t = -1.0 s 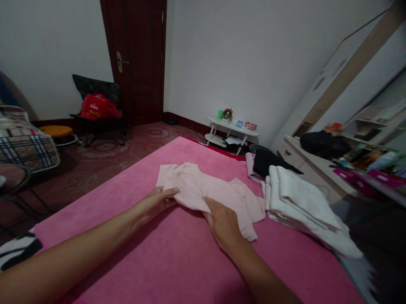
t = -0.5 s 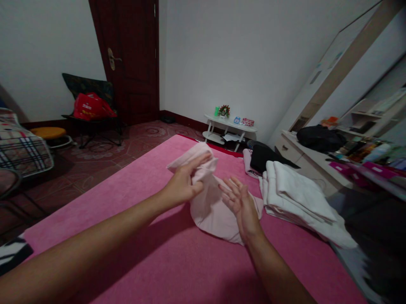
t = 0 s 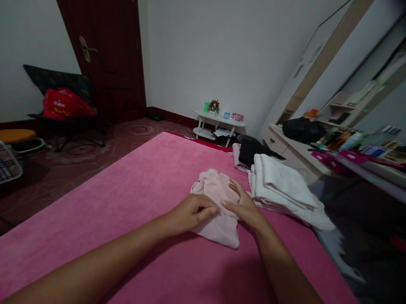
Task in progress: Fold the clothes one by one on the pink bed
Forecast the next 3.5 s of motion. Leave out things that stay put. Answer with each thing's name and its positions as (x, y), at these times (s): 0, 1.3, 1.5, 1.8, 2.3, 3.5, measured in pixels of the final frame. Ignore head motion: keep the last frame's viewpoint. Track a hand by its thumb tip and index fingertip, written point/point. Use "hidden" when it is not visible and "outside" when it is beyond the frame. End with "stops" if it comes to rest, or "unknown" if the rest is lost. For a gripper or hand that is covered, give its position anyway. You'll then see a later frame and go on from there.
pale pink shirt: (217, 207) (215, 210) (209, 189) (209, 194) stops
left hand: (218, 216)/(224, 215) (202, 206)/(206, 186) (193, 195)/(194, 176) (204, 193)/(211, 187) (207, 196)/(204, 181) (201, 192)/(200, 182)
right hand: (223, 202)/(229, 180) (235, 182)/(233, 177) (235, 172)/(234, 166) (209, 180)/(206, 172) (222, 178)/(224, 171) (215, 175)/(220, 172)

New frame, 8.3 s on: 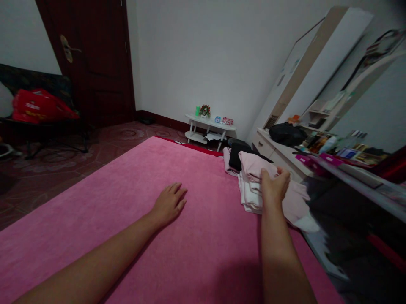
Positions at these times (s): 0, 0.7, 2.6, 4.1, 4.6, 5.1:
pale pink shirt: (266, 177) (265, 171) (178, 194) hidden (172, 166) (152, 163)
left hand: (184, 199)/(186, 189) (183, 193)/(184, 182) (144, 159)/(148, 161) unknown
right hand: (266, 169)/(279, 166) (280, 166)/(281, 171) (209, 178)/(212, 168) (190, 186)/(192, 182) (187, 189)/(188, 187) (183, 193)/(184, 191)

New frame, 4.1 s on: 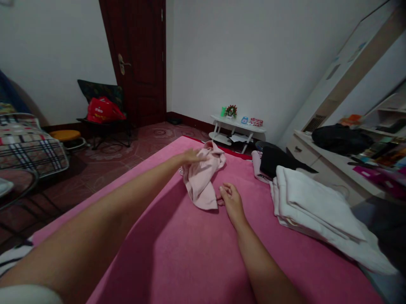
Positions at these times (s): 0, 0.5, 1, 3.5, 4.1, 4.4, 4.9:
pale pink shirt: hidden (202, 165) (185, 161) (180, 162) stops
right hand: (220, 187)/(222, 183) (218, 190)/(217, 188) (213, 193)/(213, 191) (211, 194)/(211, 193) (229, 187)/(222, 180) (221, 190)/(221, 183) (222, 190)/(222, 182)

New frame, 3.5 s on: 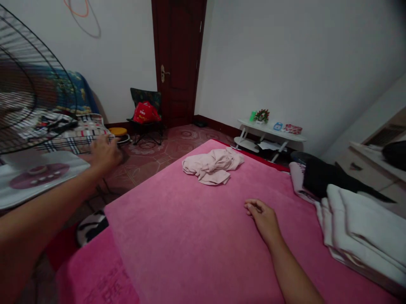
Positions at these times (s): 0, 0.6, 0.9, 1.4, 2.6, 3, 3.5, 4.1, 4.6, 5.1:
right hand: (247, 203)/(246, 202) (270, 199)/(260, 191) (261, 201)/(259, 194) (261, 201)/(261, 193) (261, 202)/(259, 202) (258, 203)/(254, 200) (259, 203)/(253, 201) (261, 205)/(256, 205) (263, 202)/(257, 201) (280, 198)/(269, 202)

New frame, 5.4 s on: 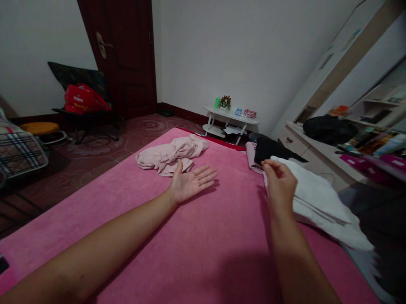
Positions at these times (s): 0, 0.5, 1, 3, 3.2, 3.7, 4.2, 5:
white long-sleeved shirt: (312, 188) (298, 178) (280, 167) (187, 169) (195, 174) (239, 176) (210, 183) (211, 187)
left hand: (183, 158)/(209, 165) (204, 174)/(205, 173) (191, 160)/(191, 157) unknown

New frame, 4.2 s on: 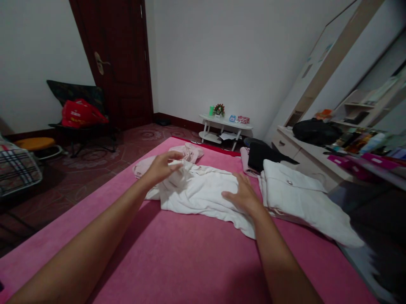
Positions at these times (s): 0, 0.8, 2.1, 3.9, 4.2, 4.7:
white long-sleeved shirt: (203, 191) (203, 194) (140, 170) (145, 169) stops
white textured garment: (299, 194) (299, 194) hidden (206, 229) (204, 227) (211, 241)
left hand: (180, 168)/(181, 158) (179, 205)/(177, 197) (168, 179)/(168, 165) (137, 152)/(139, 150) (169, 183)/(171, 181) (176, 284)/(173, 280)

